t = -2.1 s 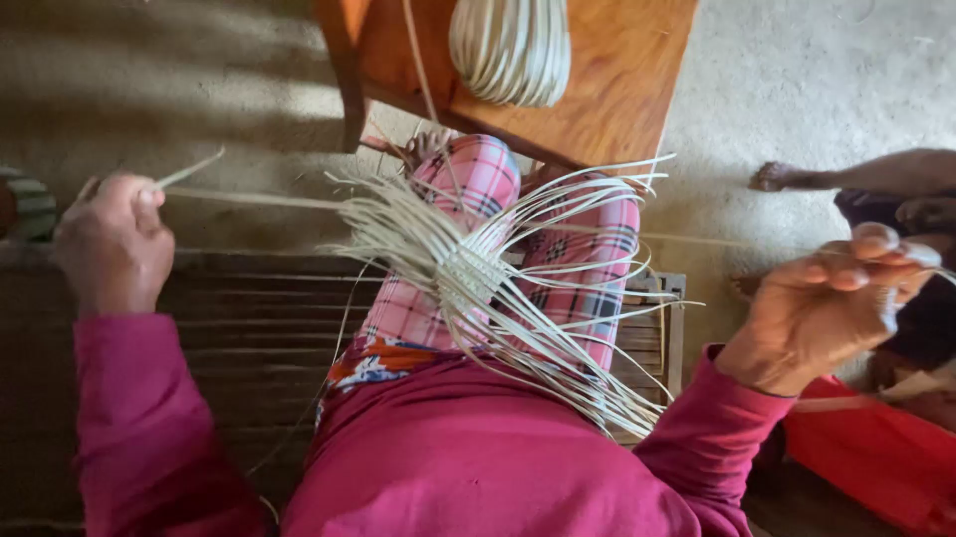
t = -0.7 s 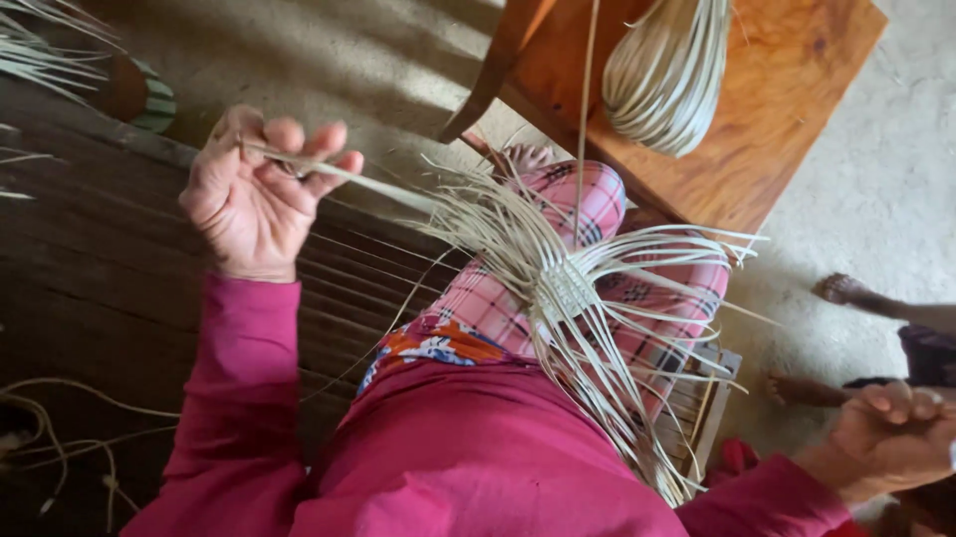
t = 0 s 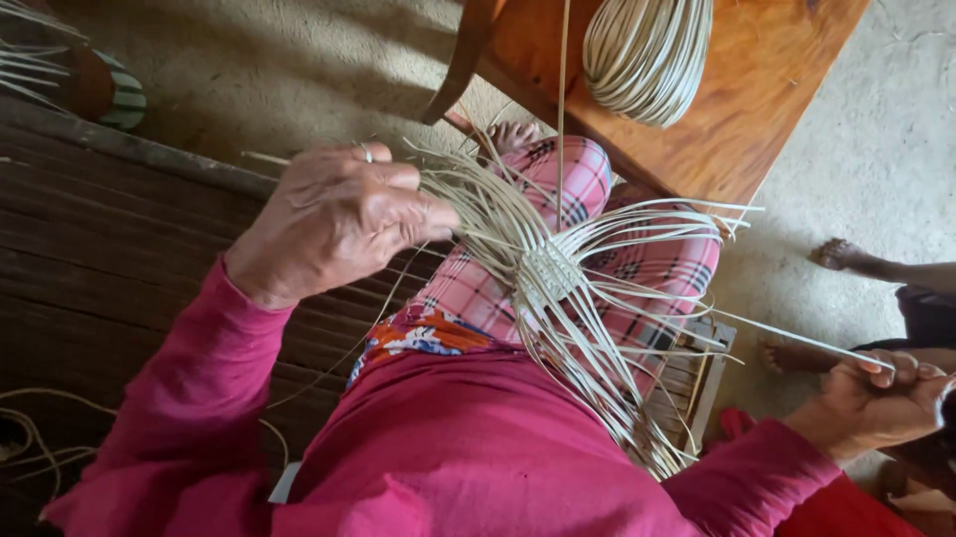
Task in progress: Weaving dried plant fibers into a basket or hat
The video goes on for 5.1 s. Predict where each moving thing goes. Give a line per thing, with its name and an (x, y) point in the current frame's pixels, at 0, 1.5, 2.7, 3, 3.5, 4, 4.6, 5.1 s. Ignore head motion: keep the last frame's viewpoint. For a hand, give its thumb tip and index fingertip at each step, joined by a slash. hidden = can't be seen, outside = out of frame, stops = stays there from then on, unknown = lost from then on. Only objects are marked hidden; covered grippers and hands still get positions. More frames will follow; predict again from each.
long pale fiber strip: (597, 274) (489, 218) (534, 250) (533, 250) (536, 254) (515, 248) hidden hidden
left hand: (450, 218)/(443, 237) (342, 43)/(369, 66) (516, 258)/(508, 259) (515, 260)/(521, 277) (519, 262)/(520, 280) (511, 268)/(515, 268) (520, 263)/(523, 265) (523, 275)/(527, 269)
right hand: (944, 369)/(926, 383) (611, 351)/(598, 356) (551, 237)/(560, 232) (548, 229)/(555, 227) (577, 277)/(575, 271) (510, 252)/(511, 240) (568, 291)/(532, 253) (535, 258)/(536, 255)

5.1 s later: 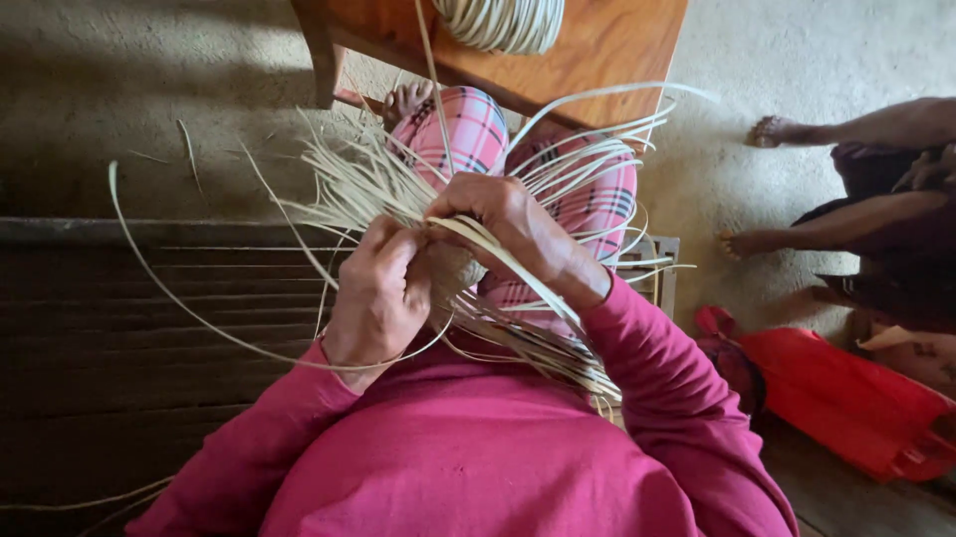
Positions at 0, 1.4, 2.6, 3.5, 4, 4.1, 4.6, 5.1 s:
partly woven pale fiber basket with loose ends: (453, 264) (442, 273) (457, 249) (458, 254) (464, 254) (467, 256) (465, 240) (464, 239)
left hand: (428, 252)/(430, 244) (417, 249)/(433, 247) (271, 100)/(268, 112) (424, 231)/(412, 213) (452, 238)/(448, 268) (443, 233)/(435, 263) (403, 214)/(408, 226) (390, 214)/(398, 223)
right hand: (420, 236)/(425, 231) (421, 223)/(423, 217) (602, 372)/(573, 368) (456, 290)/(470, 285) (525, 237)/(515, 239) (570, 142)/(569, 151) (540, 48)/(546, 46) (549, 26)/(543, 34)

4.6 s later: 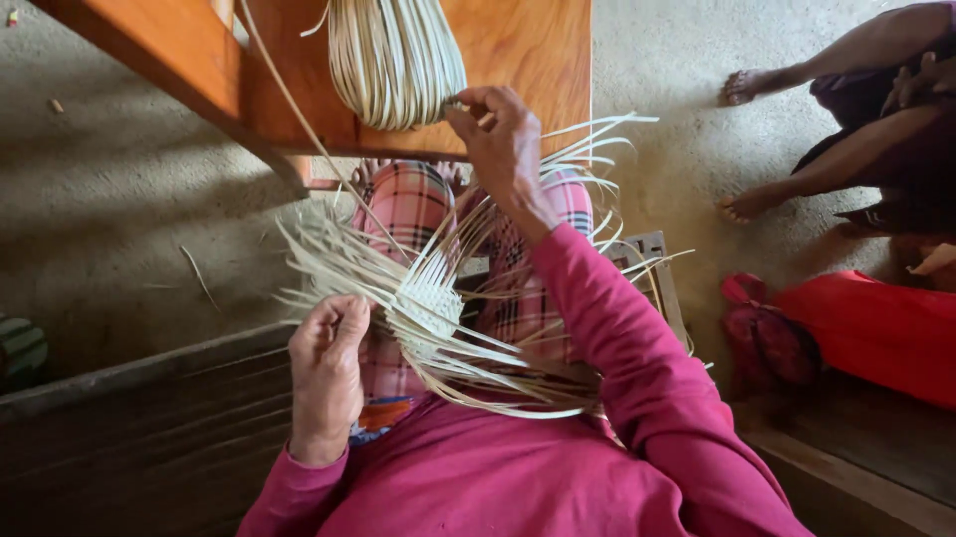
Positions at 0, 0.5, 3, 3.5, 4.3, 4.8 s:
long pale fiber strip: hidden hidden (521, 330) (338, 308) (514, 395) (395, 333)
left hand: (360, 303)/(369, 312) (348, 306)/(359, 311) (507, 359)/(511, 342) outside/(37, 480) (524, 408)/(528, 423) (207, 254)/(240, 283)
right hand: (452, 111)/(458, 107) (454, 89)/(453, 96) (537, 353)/(536, 367) (623, 224)/(611, 225) (543, 427)/(525, 422) (561, 394)/(557, 391)

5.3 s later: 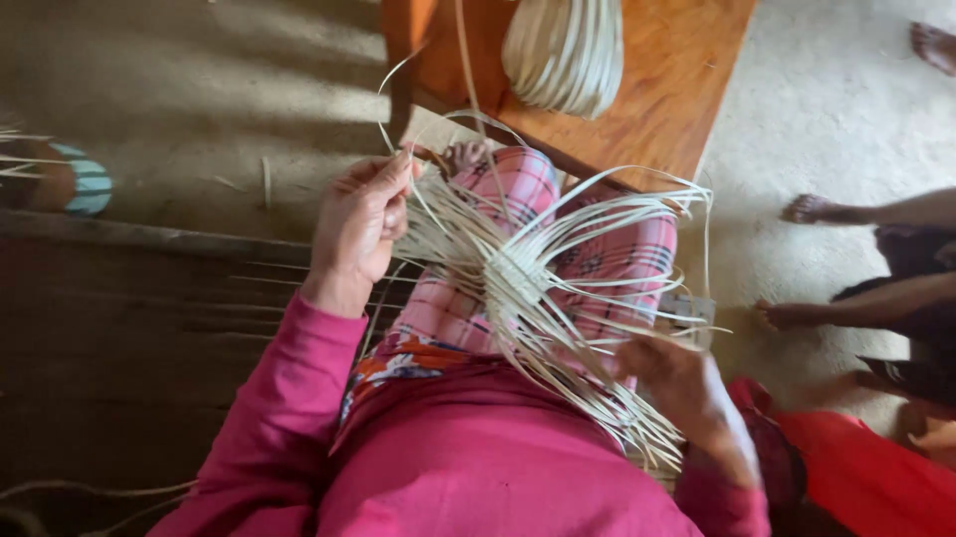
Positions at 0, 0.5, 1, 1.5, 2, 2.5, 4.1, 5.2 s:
long pale fiber strip: (503, 264) (441, 199) (447, 220) (466, 232) (455, 240) (428, 218) (490, 198) (518, 252)
left hand: (411, 157)/(420, 169) (446, 204)/(466, 227) (446, 226)/(466, 244) (479, 242)/(477, 253) (423, 210)/(444, 229) (281, 166)/(306, 182) (427, 164)/(428, 187) (341, 116)/(347, 93)
right hand: (636, 367)/(636, 349) (597, 247)/(565, 216) (490, 207)/(462, 133) (488, 248)/(438, 207) (498, 208)/(495, 228) (522, 231)/(532, 257) (579, 214)/(567, 205) (723, 224)/(731, 234)

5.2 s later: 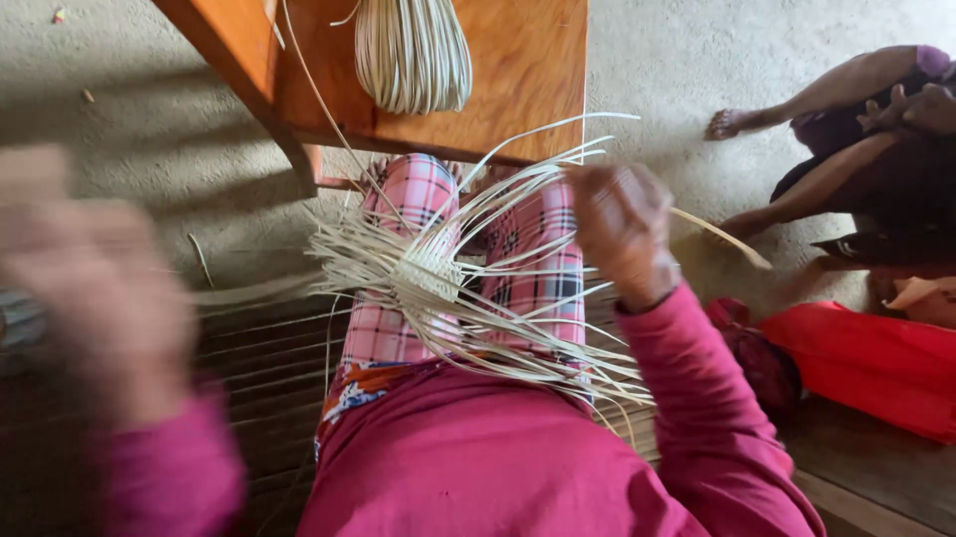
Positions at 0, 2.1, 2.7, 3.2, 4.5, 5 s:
long pale fiber strip: (388, 261) hidden (362, 225) (393, 247) (399, 265) (403, 271)
left hand: (150, 193)/(158, 168) (119, 223)/(108, 225) (207, 154)/(230, 170) (114, 160)/(128, 181) (394, 274)/(405, 283) (388, 286)/(389, 303)
right hand: (581, 174)/(592, 180) (735, 146)/(720, 126) (510, 296)/(506, 297) (624, 315)/(613, 311) (400, 251)/(407, 243) (495, 206)/(477, 198)

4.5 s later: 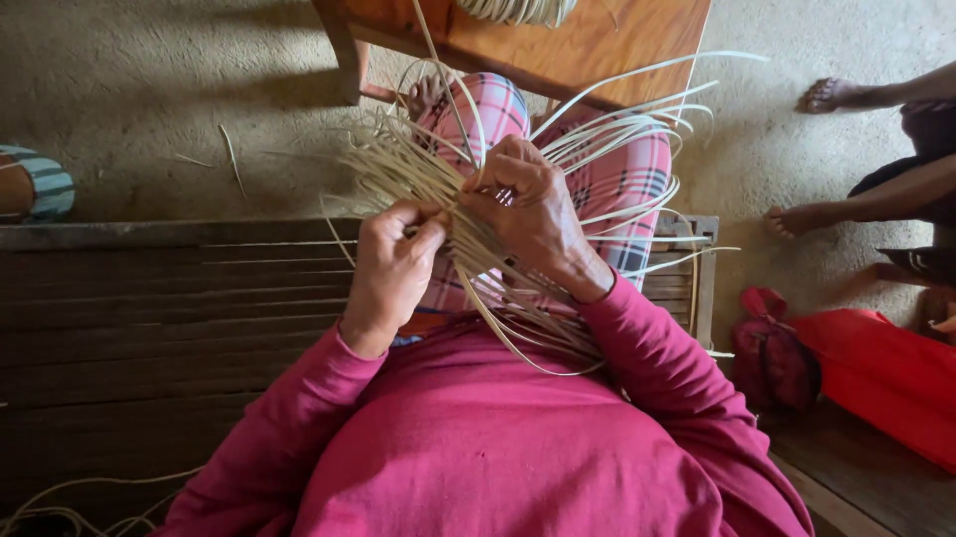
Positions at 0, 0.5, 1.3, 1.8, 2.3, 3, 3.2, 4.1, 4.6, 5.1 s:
partly woven pale fiber basket with loose ends: (475, 236) (480, 244) (484, 258) (486, 241) (494, 248) (492, 239) (477, 236) (491, 234) (495, 242) (499, 243)
long pale fiber strip: (453, 210) (457, 219) (450, 246) hidden hidden hidden hidden hidden hidden hidden
left hand: (446, 220)/(455, 231) (438, 233)/(436, 252) (444, 226)/(452, 237) (439, 219)/(443, 236) (452, 218)/(451, 235) (412, 146)/(395, 157) (298, 84)/(290, 105) (430, 205)/(429, 215) (467, 215)/(458, 236) (472, 216)/(445, 246)
right hand: (457, 195)/(466, 187) (575, 159)/(557, 147) (455, 229)/(465, 226) (435, 205)/(437, 200) (450, 198)/(468, 206) (506, 276)/(518, 295) (622, 336)/(593, 325) (488, 289)/(497, 277) (503, 299)/(511, 296) (576, 12)/(579, 10)

